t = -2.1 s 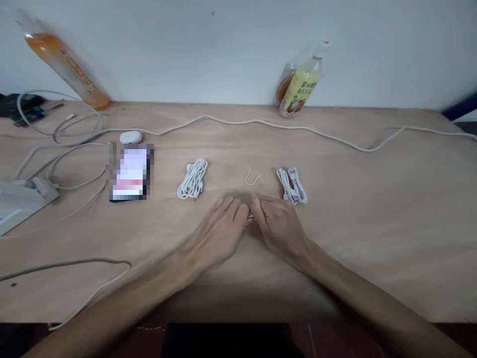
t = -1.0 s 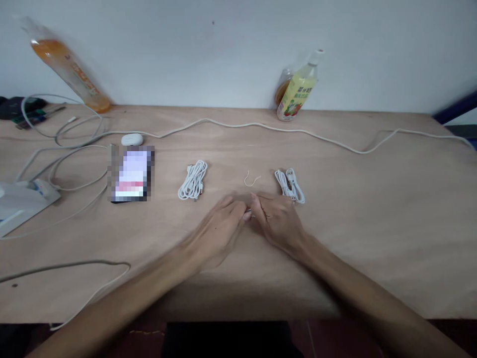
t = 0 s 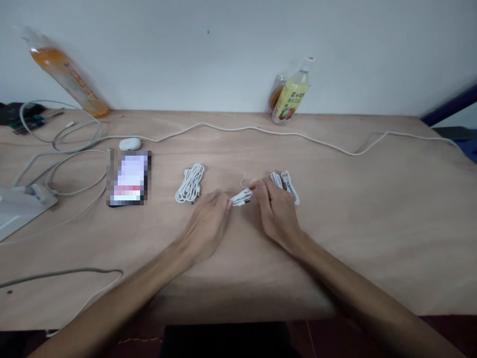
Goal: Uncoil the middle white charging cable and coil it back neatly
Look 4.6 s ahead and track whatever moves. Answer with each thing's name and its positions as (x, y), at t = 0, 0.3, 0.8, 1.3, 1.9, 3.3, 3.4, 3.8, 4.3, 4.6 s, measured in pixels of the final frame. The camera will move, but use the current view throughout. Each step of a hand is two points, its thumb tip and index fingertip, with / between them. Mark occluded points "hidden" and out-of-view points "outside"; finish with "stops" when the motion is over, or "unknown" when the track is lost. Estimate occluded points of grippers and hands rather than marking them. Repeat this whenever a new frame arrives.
white charging cable: (236, 201) (226, 190) (224, 189) (222, 188) (233, 195) (235, 199) stops
white twist tie: (244, 182) (243, 184) (241, 188) (228, 198) (228, 193) (237, 205) (238, 205) (236, 203) stops
left hand: (232, 204)/(231, 217) (222, 194)/(222, 211) (219, 192)/(219, 207) (223, 182)/(222, 205) (235, 192)/(230, 216) (232, 197)/(221, 221) (233, 198)/(221, 222) (234, 194)/(220, 220) (230, 197)/(221, 218) (230, 200)/(222, 220)
right hand: (256, 182)/(246, 193) (247, 190)/(242, 191) (244, 188)/(242, 192) (241, 200)/(239, 206) (239, 200)/(237, 206) (240, 202)/(239, 209) (240, 202)/(240, 209) (239, 198)/(238, 209) (237, 199)/(241, 209) (243, 204)/(232, 208)

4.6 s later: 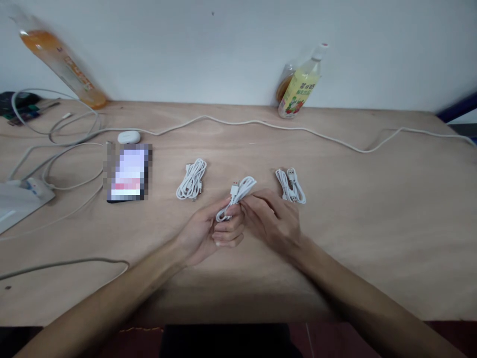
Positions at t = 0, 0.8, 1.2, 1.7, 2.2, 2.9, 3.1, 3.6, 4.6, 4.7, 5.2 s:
white charging cable: (235, 198) (242, 197) (244, 202) (236, 197) (237, 206) (245, 202) (247, 208) (240, 197) (242, 208) (240, 209) (233, 201)
white twist tie: (239, 202) hidden hidden (242, 198) (242, 202) (249, 198) (250, 199) (246, 199) (248, 206) (245, 205) (239, 194)
left hand: (233, 198)/(225, 219) (234, 194)/(249, 187) (242, 206)/(249, 192) (243, 195)/(243, 196) (244, 194)/(244, 199) (234, 199)/(246, 181) (238, 206)/(257, 199) (246, 201)/(242, 191) (249, 207)/(244, 178) (250, 207)/(244, 182) (242, 195)/(230, 180)
right hand: (247, 203)/(236, 207) (253, 192)/(251, 201) (245, 195)/(250, 205) (244, 198)/(247, 208) (248, 204)/(241, 213) (250, 195)/(254, 204) (247, 196)/(252, 205) (249, 198)/(248, 208) (248, 203)/(251, 215) (246, 203)/(250, 216) (241, 196)/(241, 203)

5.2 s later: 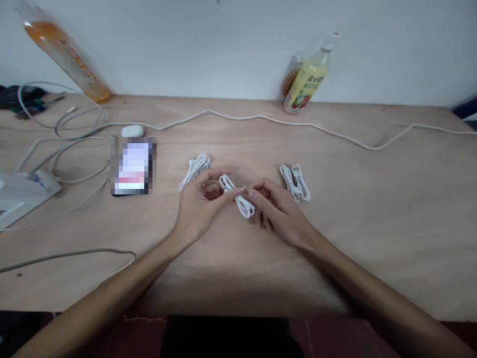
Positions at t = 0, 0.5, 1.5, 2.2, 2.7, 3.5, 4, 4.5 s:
left hand: (246, 190)/(234, 175) (241, 184)/(241, 162) (246, 192)/(246, 167) (250, 196)/(249, 170) (250, 192)/(250, 186) (254, 194)/(246, 194) (256, 198)/(244, 196) (255, 194)/(243, 198)
right hand: (246, 190)/(245, 198) (240, 196)/(248, 215) (241, 203)/(248, 221) (239, 205)/(243, 225) (241, 208)/(231, 216) (250, 199)/(250, 210) (248, 203)/(244, 208) (244, 205)/(240, 208)

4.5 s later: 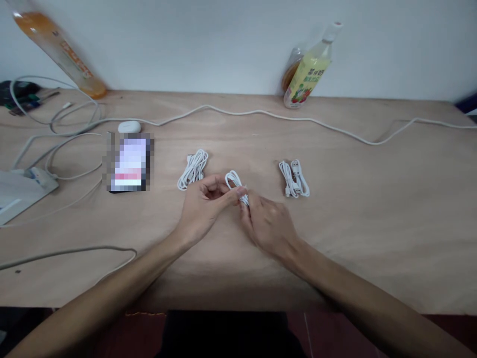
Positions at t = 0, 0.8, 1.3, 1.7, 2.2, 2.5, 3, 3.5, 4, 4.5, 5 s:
white charging cable: (241, 192) (243, 192) (243, 191) (242, 191) (241, 191) (240, 191) (241, 189) (237, 181) (242, 188) stops
white twist tie: (245, 189) (251, 187) (249, 188) (248, 189) (246, 190) (246, 190) (250, 185) (244, 176) (251, 187) (248, 188) (246, 188)
left hand: (252, 190)/(240, 194) (260, 198)/(248, 195) (256, 191)/(240, 200) (254, 190)/(238, 200) (253, 185)/(245, 200) (253, 187)/(245, 198) (256, 192)/(255, 192) (244, 182)/(248, 179) (249, 193)/(255, 192) (252, 190)/(247, 199) (248, 188)/(252, 194)
right hand: (242, 201)/(238, 204) (246, 199)/(242, 203) (241, 202)/(237, 205) (241, 202)/(238, 203) (242, 199)/(241, 207) (242, 198)/(241, 205) (246, 196)/(244, 203) (243, 198)/(242, 197) (253, 178)/(256, 201) (248, 185)/(251, 193) (255, 191)/(241, 194)

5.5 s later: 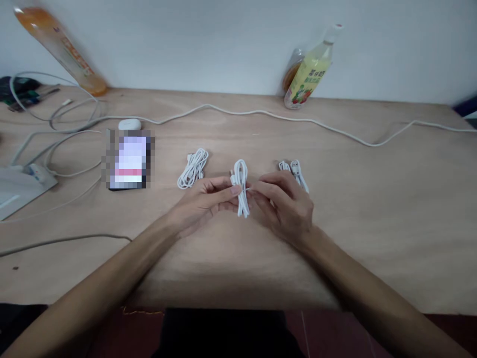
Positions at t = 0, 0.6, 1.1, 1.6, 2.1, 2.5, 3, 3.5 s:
white charging cable: (241, 188) (240, 188) (240, 198) (237, 192) (240, 185) (241, 184) (241, 187) (245, 197)
left hand: (249, 187)/(252, 192) (248, 193)/(244, 169) (250, 199)/(249, 170) (245, 188)/(233, 170) (240, 186)/(234, 158) (240, 185)/(235, 161) (241, 182)/(238, 161) (241, 187)/(245, 162)
right hand: (254, 191)/(243, 192) (243, 189)/(249, 202) (240, 195)/(248, 210) (239, 190)/(242, 205) (241, 190)/(241, 194) (237, 196)/(242, 195) (244, 186)/(244, 197) (244, 189)/(249, 205)

